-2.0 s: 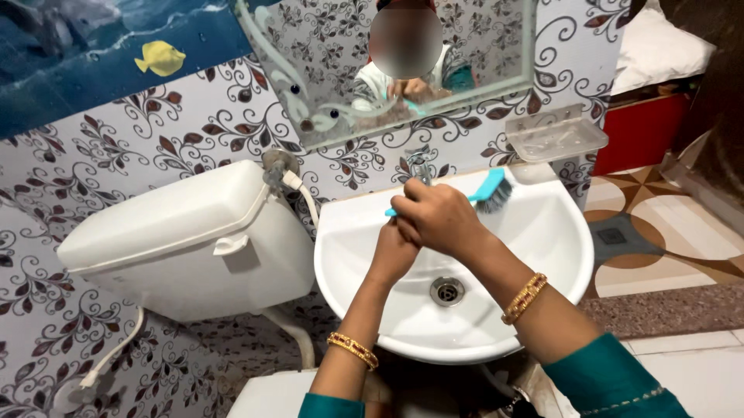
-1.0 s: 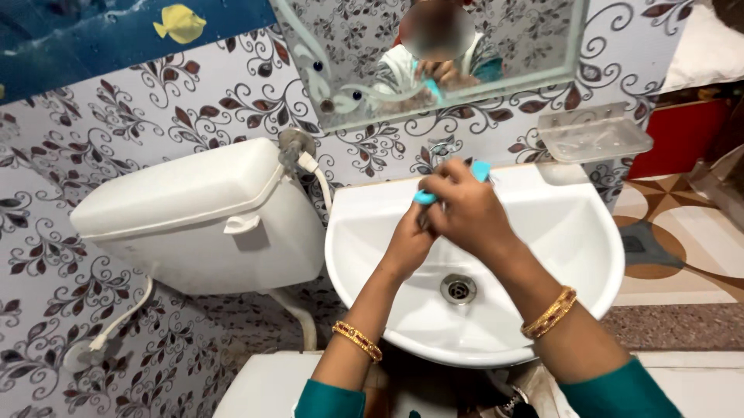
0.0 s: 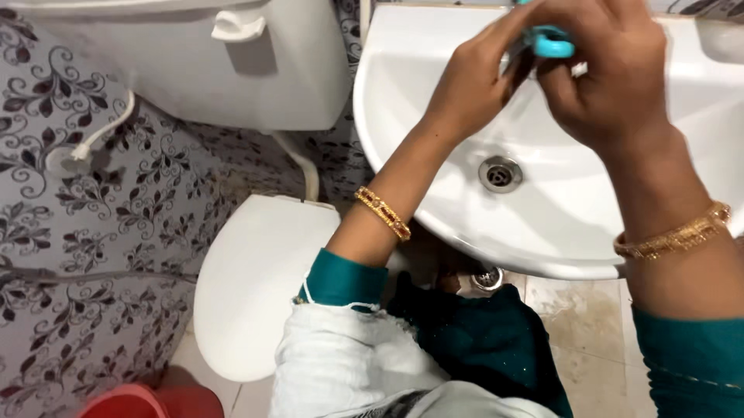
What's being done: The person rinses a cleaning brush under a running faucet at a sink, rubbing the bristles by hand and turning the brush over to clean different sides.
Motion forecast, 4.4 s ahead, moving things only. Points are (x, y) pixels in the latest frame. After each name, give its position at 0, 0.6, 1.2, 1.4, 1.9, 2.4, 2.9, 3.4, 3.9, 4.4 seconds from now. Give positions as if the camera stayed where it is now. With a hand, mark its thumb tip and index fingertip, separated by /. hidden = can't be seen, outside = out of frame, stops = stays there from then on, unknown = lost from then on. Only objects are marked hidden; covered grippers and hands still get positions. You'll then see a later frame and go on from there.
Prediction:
turquoise cleaning brush: (537, 33) (505, 24) (456, 32) (473, 37) (465, 27) (495, 22) (620, 75) outside (683, 157) (606, 170)
left hand: (528, 63)/(533, 1) (527, 34)/outside (503, 40)/(484, 16) (499, 40)/(492, 19) (486, 35)/(488, 21) (512, 38)/(517, 11) (633, 97)/(672, 41) outside (719, 162)/(713, 156) (639, 168)/(618, 178)
right hand: (564, 53)/(547, 35) (542, 33)/(526, 24) (505, 47)/(496, 27) (520, 42)/(511, 20) (525, 21)/outside (554, 6)/outside (690, 105)/(709, 89) outside (693, 140)/(721, 131) (637, 111)/(660, 139)

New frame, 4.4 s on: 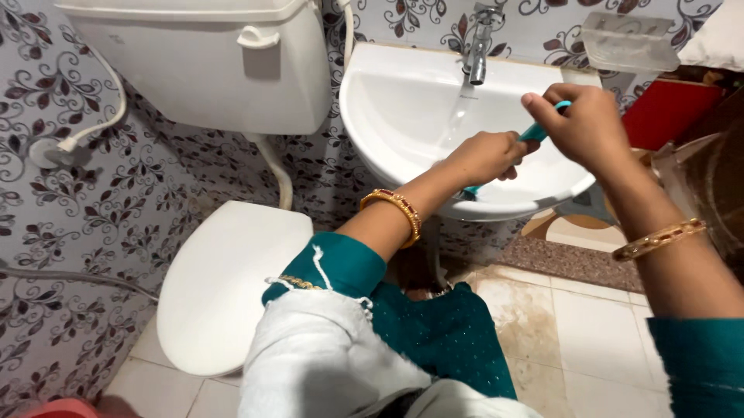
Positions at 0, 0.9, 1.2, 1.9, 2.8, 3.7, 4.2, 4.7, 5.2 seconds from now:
turquoise cleaning brush: (517, 146) (429, 125) (409, 101) (408, 98) (450, 93) (512, 85) (577, 85) (502, 77) (478, 84)
left hand: (536, 143)/(527, 158) (446, 122)/(438, 139) (422, 88)/(422, 107) (393, 112)/(400, 95) (445, 94)/(432, 82) (492, 95)/(491, 79) (517, 92)/(523, 59) (492, 73)/(491, 41) (473, 92)/(467, 74)
right hand: (528, 101)/(544, 121) (431, 85)/(440, 107) (413, 62)/(421, 74) (410, 93)/(407, 68) (446, 59)/(449, 28) (500, 45)/(509, 14) (539, 35)/(553, 10) (496, 40)/(497, 20) (475, 51)/(489, 28)

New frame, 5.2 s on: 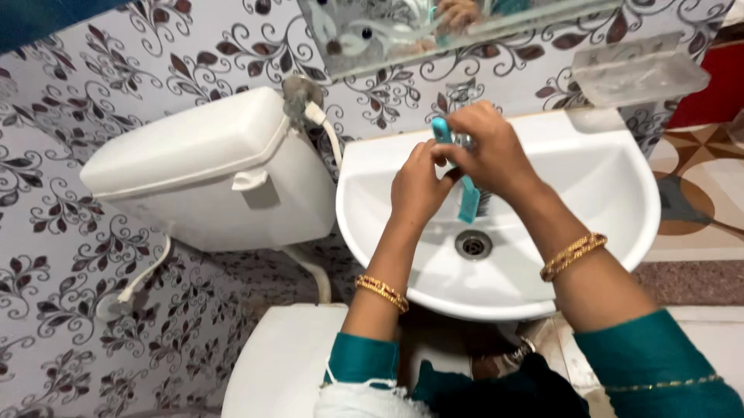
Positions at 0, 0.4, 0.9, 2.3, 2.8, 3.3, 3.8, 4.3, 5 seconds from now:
turquoise cleaning brush: (458, 171) (442, 181) (422, 181) (426, 177) (437, 169) (461, 178) (464, 178) (483, 175) (499, 162)
left hand: (459, 172)/(447, 157) (452, 175)/(435, 160) (434, 172)/(425, 161) (439, 172)/(422, 146) (449, 166)/(433, 142) (455, 173)/(448, 160) (460, 177)/(444, 156) (484, 175)/(474, 148) (493, 176)/(473, 119)
right hand: (441, 149)/(448, 127) (438, 155)/(439, 126) (429, 158)/(433, 139) (422, 149)/(438, 136) (431, 149)/(438, 128) (435, 156)/(445, 132) (431, 155)/(435, 129) (463, 142)/(455, 123) (474, 107)/(484, 96)

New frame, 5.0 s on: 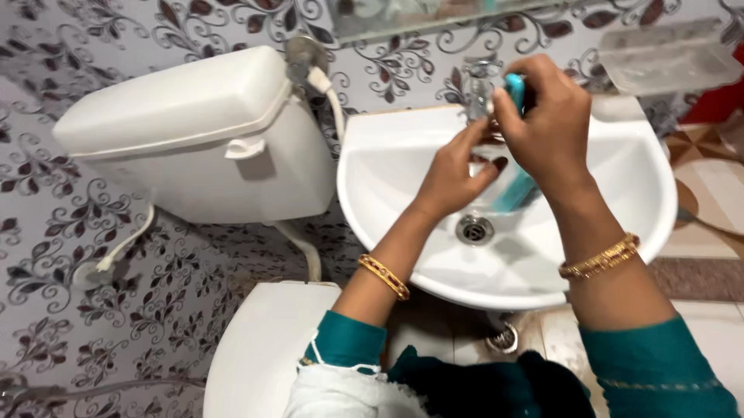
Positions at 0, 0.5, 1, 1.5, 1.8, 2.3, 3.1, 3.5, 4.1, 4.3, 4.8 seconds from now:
turquoise cleaning brush: (518, 151) (413, 125) (392, 123) (421, 118) (434, 116) (474, 161) (526, 114) (542, 127) (518, 117) (491, 148) (454, 143)
left hand: (508, 166)/(493, 103) (434, 131)/(424, 93) (424, 134)/(412, 93) (430, 142)/(414, 95) (438, 135)/(440, 107) (476, 151)/(464, 147) (486, 157)/(484, 131) (479, 151)/(475, 142) (464, 140)/(458, 100) (473, 148)/(464, 101) (470, 143)/(465, 119)
right hand: (498, 89)/(511, 77) (441, 129)/(450, 101) (420, 141)/(422, 122) (427, 139)/(424, 123) (421, 141)/(427, 120) (449, 138)/(462, 126) (477, 125)/(483, 117) (493, 137)/(501, 119) (468, 91)/(493, 87) (460, 111)/(481, 117) (463, 99)/(475, 96)

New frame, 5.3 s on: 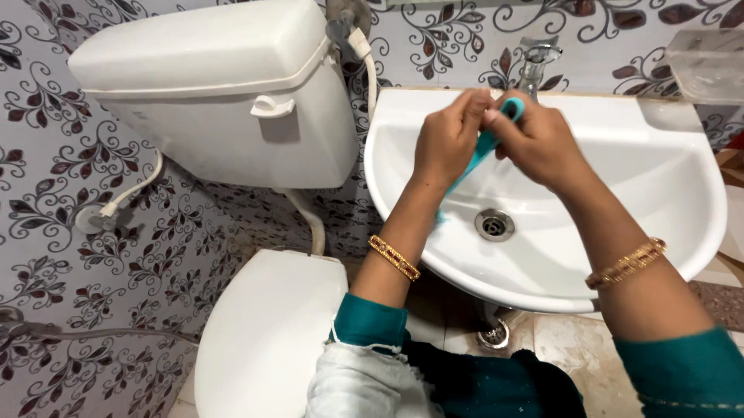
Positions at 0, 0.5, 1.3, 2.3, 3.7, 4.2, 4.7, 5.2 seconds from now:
turquoise cleaning brush: (477, 159) (485, 179) (506, 230) (514, 201) (460, 171) (463, 155) (476, 171) (463, 189)
left hand: (487, 94)/(491, 107) (494, 110)/(517, 140) (519, 224)/(525, 234) (517, 185)/(523, 188) (466, 116)/(462, 121) (473, 105)/(476, 116) (533, 232)/(530, 200) (599, 363)/(599, 336)
right hand: (488, 113)/(493, 124) (505, 116)/(507, 132) (466, 189)/(479, 196) (500, 160)/(494, 163) (466, 164)/(470, 154) (487, 141)/(485, 135) (474, 174)/(470, 154) (471, 176)/(468, 167)

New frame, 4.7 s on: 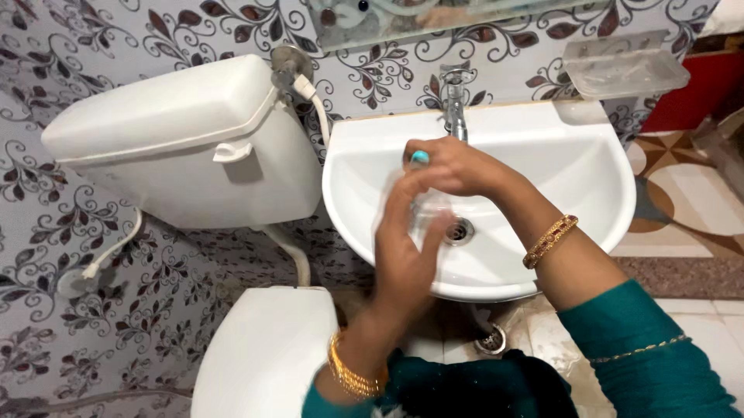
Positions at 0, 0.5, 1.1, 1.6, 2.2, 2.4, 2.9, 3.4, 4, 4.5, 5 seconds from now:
turquoise cleaning brush: (413, 176) (401, 193) (402, 215) (397, 149) (416, 120) (404, 120) (379, 138) (410, 139) (406, 154) (518, 141) (579, 124)
left hand: (448, 219)/(442, 193) (510, 318)/(507, 295) (498, 270)/(487, 260) (411, 158)/(399, 161) (427, 148)/(417, 116) (416, 148)/(406, 114) (390, 155)/(386, 129) (408, 159)/(416, 128) (412, 168)/(416, 141) (525, 150)/(524, 132) (583, 132)/(583, 115)
right hand: (411, 179)/(405, 163) (406, 181)/(403, 174) (400, 211)/(395, 204) (407, 147)/(399, 133) (414, 143)/(400, 129) (406, 147)/(397, 134) (397, 165)/(383, 154) (400, 169)/(393, 164) (405, 190)/(393, 179) (539, 169)/(516, 151) (594, 146)/(583, 135)

